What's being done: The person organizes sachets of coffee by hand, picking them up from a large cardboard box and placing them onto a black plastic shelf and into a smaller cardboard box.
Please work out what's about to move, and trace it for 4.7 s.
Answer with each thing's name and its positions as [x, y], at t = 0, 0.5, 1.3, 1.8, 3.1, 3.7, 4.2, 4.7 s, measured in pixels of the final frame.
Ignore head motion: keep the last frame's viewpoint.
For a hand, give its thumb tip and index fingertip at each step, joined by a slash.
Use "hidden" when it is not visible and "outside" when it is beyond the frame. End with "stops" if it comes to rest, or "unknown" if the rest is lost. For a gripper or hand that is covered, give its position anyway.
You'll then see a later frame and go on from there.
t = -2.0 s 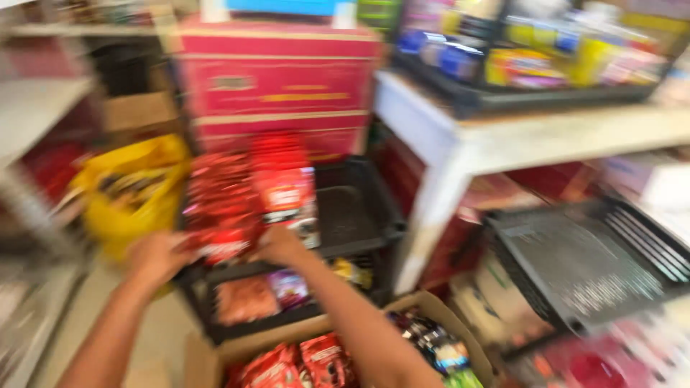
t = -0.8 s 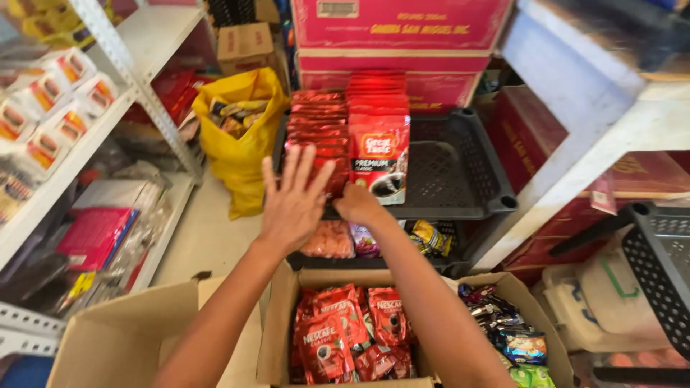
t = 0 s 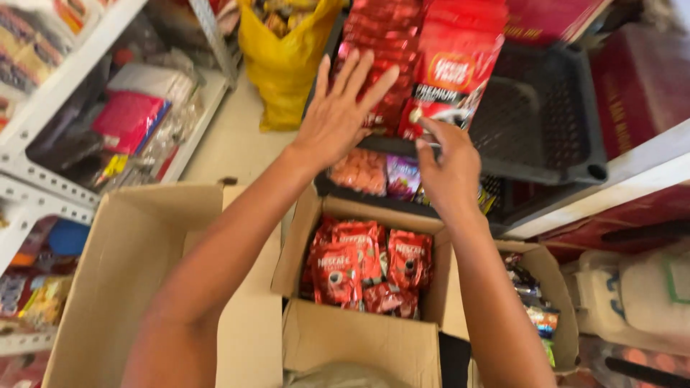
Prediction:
red Nescafe Classic pouch: [336, 274] [336, 274] [346, 273] [396, 281] [358, 245] [329, 261] [323, 258] [329, 254]
red Nescafe Classic pouch: [410, 259] [410, 259] [410, 259] [410, 259] [410, 259] [410, 259] [410, 259] [429, 266]
red Nescafe Classic pouch: [367, 108] [378, 130] stops
left hand: [361, 125]/[392, 70] [367, 219]/[369, 197] [342, 284]/[311, 250] [393, 300]/[386, 275] [343, 257]/[345, 251] [329, 288]/[329, 266] [313, 266]/[321, 253] [319, 261]/[325, 248]
right hand: [415, 154]/[418, 129] [393, 284]/[388, 277] [359, 292]/[369, 283] [403, 305]/[403, 297] [443, 260]/[440, 255] [362, 254]/[377, 242] [349, 286]/[347, 267] [430, 260]/[423, 260]

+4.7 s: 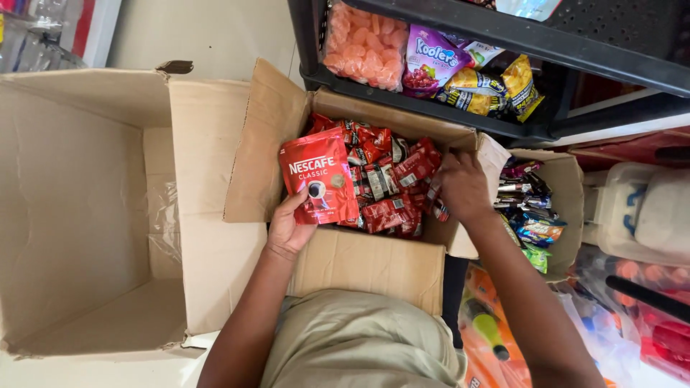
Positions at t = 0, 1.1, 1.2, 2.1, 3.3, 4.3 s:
red Nescafe Classic pouch: [318, 178] [297, 178] [294, 179] [293, 179] [298, 175] [298, 174]
red Nescafe Classic pouch: [439, 192] [445, 177] stops
bunch of small red coffee sachets: [383, 181] [378, 176] [374, 174] [363, 166] [372, 168] [369, 167]
left hand: [305, 188]/[312, 169] [283, 180]/[306, 168] [281, 180]/[304, 168] [277, 177]/[305, 163] [282, 182]/[309, 167] [282, 181]/[309, 166]
right hand: [443, 186]/[433, 185] [430, 159]/[421, 154] [401, 145]/[385, 132] [390, 197]/[386, 170] [386, 183]/[376, 163] [395, 205]/[391, 203]

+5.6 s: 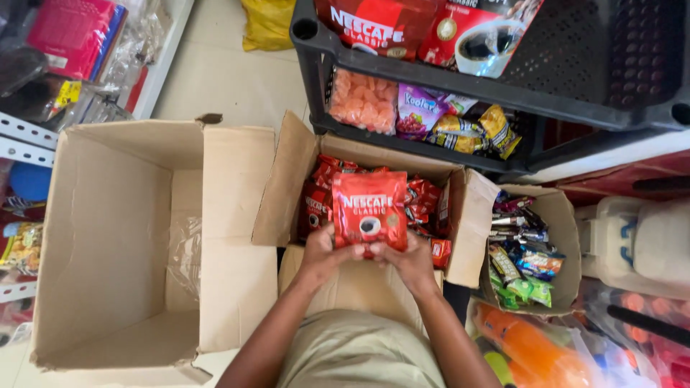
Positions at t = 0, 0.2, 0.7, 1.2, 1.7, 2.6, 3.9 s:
red Nescafe Classic pouch: [370, 212] [365, 225] [353, 242] [407, 257] [405, 253] [519, 136] [500, 19]
left hand: [360, 250]/[356, 229] [354, 259]/[350, 232] [343, 268]/[341, 242] [399, 266]/[398, 241] [394, 284]/[396, 247] [446, 133]/[432, 119] [523, 76]/[479, 79]
right hand: [375, 248]/[378, 240] [367, 257]/[371, 240] [368, 256]/[366, 249] [434, 247]/[431, 247] [431, 252]/[427, 247] [545, 148]/[549, 153] [523, 40]/[533, 39]

